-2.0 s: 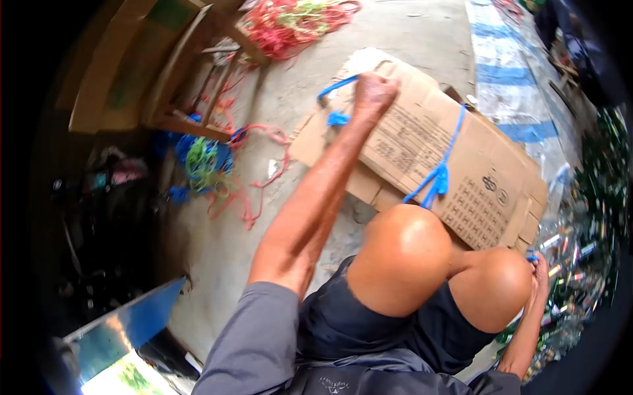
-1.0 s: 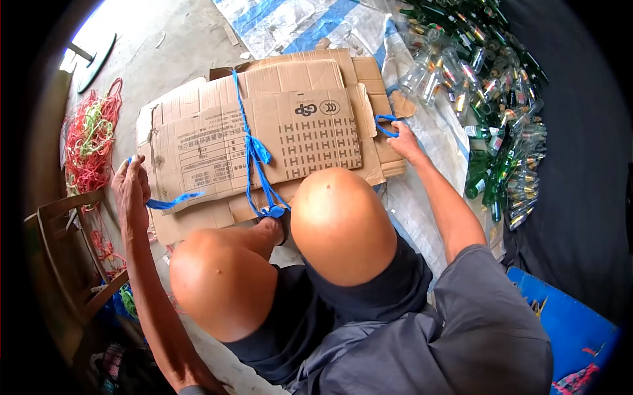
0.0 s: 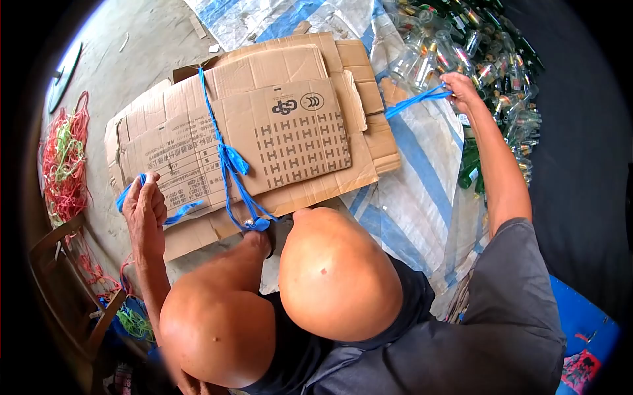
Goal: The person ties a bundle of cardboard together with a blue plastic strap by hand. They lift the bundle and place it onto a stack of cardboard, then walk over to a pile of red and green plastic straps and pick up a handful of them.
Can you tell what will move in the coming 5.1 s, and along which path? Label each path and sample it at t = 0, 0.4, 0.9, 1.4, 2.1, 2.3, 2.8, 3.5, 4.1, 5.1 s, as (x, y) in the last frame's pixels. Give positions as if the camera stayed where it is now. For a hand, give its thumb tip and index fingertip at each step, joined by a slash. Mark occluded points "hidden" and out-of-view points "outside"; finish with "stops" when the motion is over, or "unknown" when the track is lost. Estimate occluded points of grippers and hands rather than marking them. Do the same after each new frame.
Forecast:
blue plastic strap: (133, 188) (148, 179) (176, 162) (179, 161) (178, 161) (176, 160) (176, 148) (210, 137) (215, 139) (212, 132)
left hand: (152, 175)/(157, 179) (176, 171)/(177, 174) (218, 153)/(207, 160) (215, 154)/(206, 160) (216, 156)/(206, 160) (216, 156)/(206, 160) (215, 155)/(206, 160) (204, 140)/(206, 132) (209, 139)/(211, 136) (205, 133)/(205, 135)
right hand: (441, 76)/(440, 77) (432, 68)/(430, 65) (385, 105)/(387, 116) (385, 87)/(386, 92) (386, 70)/(386, 72) (389, 61)/(389, 63) (341, 33)/(335, 33) (222, 132)/(215, 127) (217, 130)/(212, 126) (217, 143)/(222, 144)

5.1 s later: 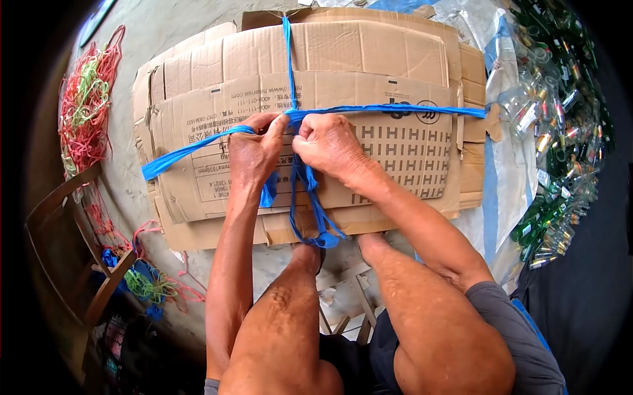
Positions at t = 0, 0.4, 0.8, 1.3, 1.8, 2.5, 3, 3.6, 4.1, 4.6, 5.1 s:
blue plastic strap: (295, 118) (297, 121) (300, 119) (303, 119) (323, 122) (321, 144) (361, 121) (361, 121) (367, 121) (377, 119) (383, 120)
left hand: (285, 118)/(283, 118) (290, 120)/(291, 119) (294, 123)/(302, 136) (296, 121)/(304, 126) (320, 137)/(314, 122) (324, 135)/(318, 129) (318, 134)/(316, 130) stops
right hand: (301, 137)/(306, 138) (293, 140)/(301, 148) (318, 141)/(314, 143) (311, 127)/(315, 141) (354, 131)/(368, 144) (320, 118)/(322, 122) (426, 115)/(425, 124) (398, 81)/(394, 94) (415, 82)/(422, 99) (437, 84)/(448, 98) (432, 74)/(435, 91)

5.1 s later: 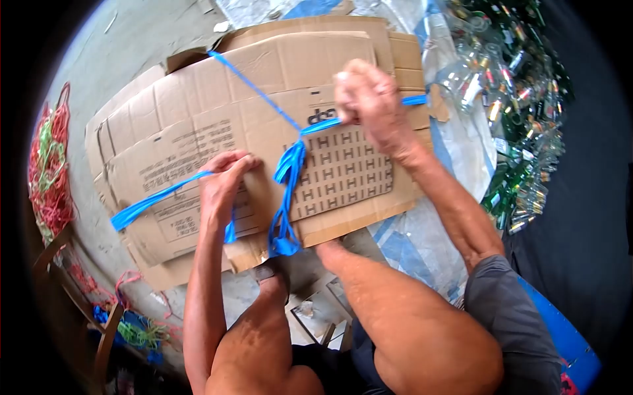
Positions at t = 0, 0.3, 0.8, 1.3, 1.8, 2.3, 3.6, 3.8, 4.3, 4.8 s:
blue plastic strap: (304, 133) (321, 124) (242, 162) (217, 164) (233, 126) (256, 147) (280, 141) (283, 137) (270, 143) (278, 145)
left hand: (250, 159)/(250, 156) (226, 152)/(239, 153) (205, 131)/(224, 124) (204, 172)/(200, 161) (129, 131)/(141, 154) (119, 122)/(136, 141) (262, 158)/(258, 148) (259, 156)/(257, 146) (263, 146)/(270, 151) (254, 147)/(254, 160)
right hand: (340, 76)/(346, 92) (236, 141)/(251, 143) (226, 176)/(222, 170) (229, 152)/(243, 167) (244, 115)/(260, 126) (260, 96)/(258, 123) (207, 161)/(209, 160) (211, 163)/(207, 149) (282, 145)/(278, 136) (296, 146)/(298, 147)

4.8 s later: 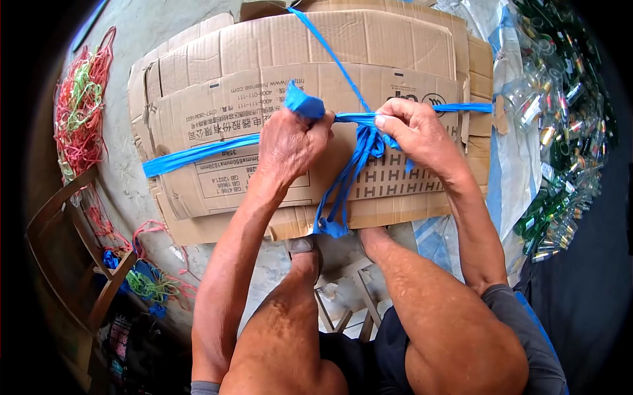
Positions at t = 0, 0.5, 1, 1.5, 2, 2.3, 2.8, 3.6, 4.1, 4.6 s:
blue plastic strap: (356, 118) (354, 118) (351, 126) (341, 143) (355, 128) (341, 118) (338, 117) (337, 122) (320, 125) (328, 130)
left hand: (329, 115)/(324, 128) (331, 114)/(334, 121) (329, 142)/(346, 128) (339, 148)/(345, 134) (332, 120)/(333, 134) (298, 122)/(294, 136) (297, 105)/(297, 121) (316, 133)/(302, 135) (314, 132)/(305, 127) (316, 132)/(310, 130)
right hand: (377, 124)/(376, 125) (311, 140)/(304, 149) (370, 103)/(369, 110) (306, 92)/(310, 109) (352, 68)/(344, 77) (350, 72)/(347, 83) (357, 68)/(352, 75) (313, 197)/(317, 193) (345, 133)/(333, 122) (310, 110)/(316, 117)

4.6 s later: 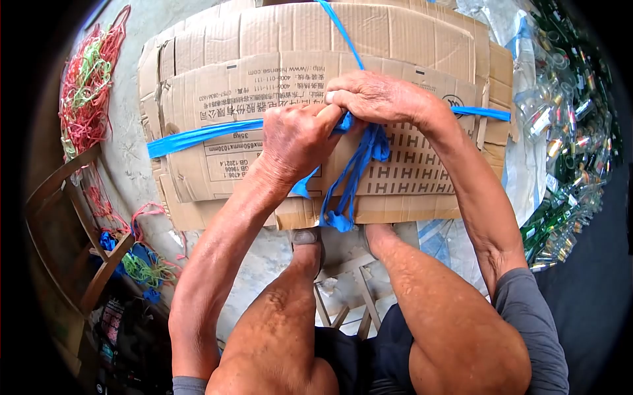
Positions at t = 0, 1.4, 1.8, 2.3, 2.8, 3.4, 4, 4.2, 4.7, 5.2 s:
blue plastic strap: (348, 120) (350, 111) (345, 114) (338, 108) (346, 91) (334, 98) (345, 112) (344, 112) (325, 97) (328, 103)
left hand: (335, 122)/(330, 119) (337, 116)/(339, 114) (332, 115)/(325, 120) (314, 66)/(312, 104) (330, 62)/(326, 93) (320, 108)/(316, 100) (328, 109)/(337, 108) (327, 104)/(336, 103) (337, 107)/(340, 118) (341, 111)/(338, 124)
right hand: (332, 99)/(336, 106) (356, 62)/(345, 63) (345, 73)/(338, 80) (351, 79)/(351, 77) (321, 101)/(331, 98) (341, 88)/(338, 93) (385, 61)/(378, 74) (385, 57)/(379, 77) (321, 70)/(316, 85) (304, 70)/(303, 76)

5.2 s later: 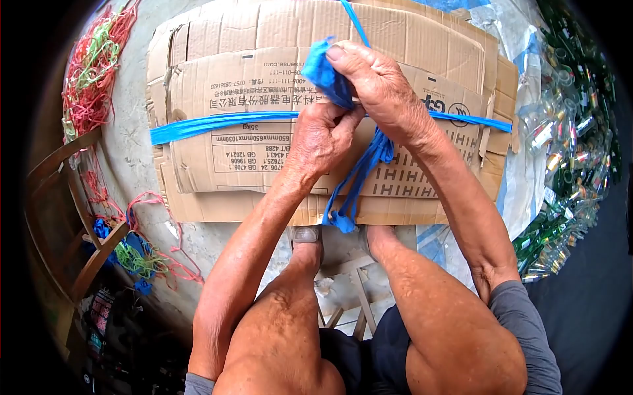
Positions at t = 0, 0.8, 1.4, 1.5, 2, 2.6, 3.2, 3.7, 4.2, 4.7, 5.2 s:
blue plastic strap: (346, 101) (359, 106) (359, 109) (359, 110) (360, 111) (360, 110) (361, 112) (359, 116) (356, 119) (353, 117) (350, 117)
left hand: (356, 111)/(352, 123) (354, 102)/(349, 124) (351, 102)/(346, 110) (351, 102)/(343, 112) (354, 102)/(342, 104) (351, 110)/(352, 102) (349, 121)/(355, 105) (347, 123)/(352, 113) (357, 130)/(347, 121) (347, 128)/(345, 116) (348, 126)/(343, 123)
right hand: (328, 65)/(325, 71) (373, 110)/(373, 103) (362, 115)/(363, 107) (362, 117)/(361, 110) (363, 115)/(364, 111) (366, 115)/(364, 110) (365, 117)/(365, 112) (365, 119)/(364, 115) (363, 121)/(362, 121) stops

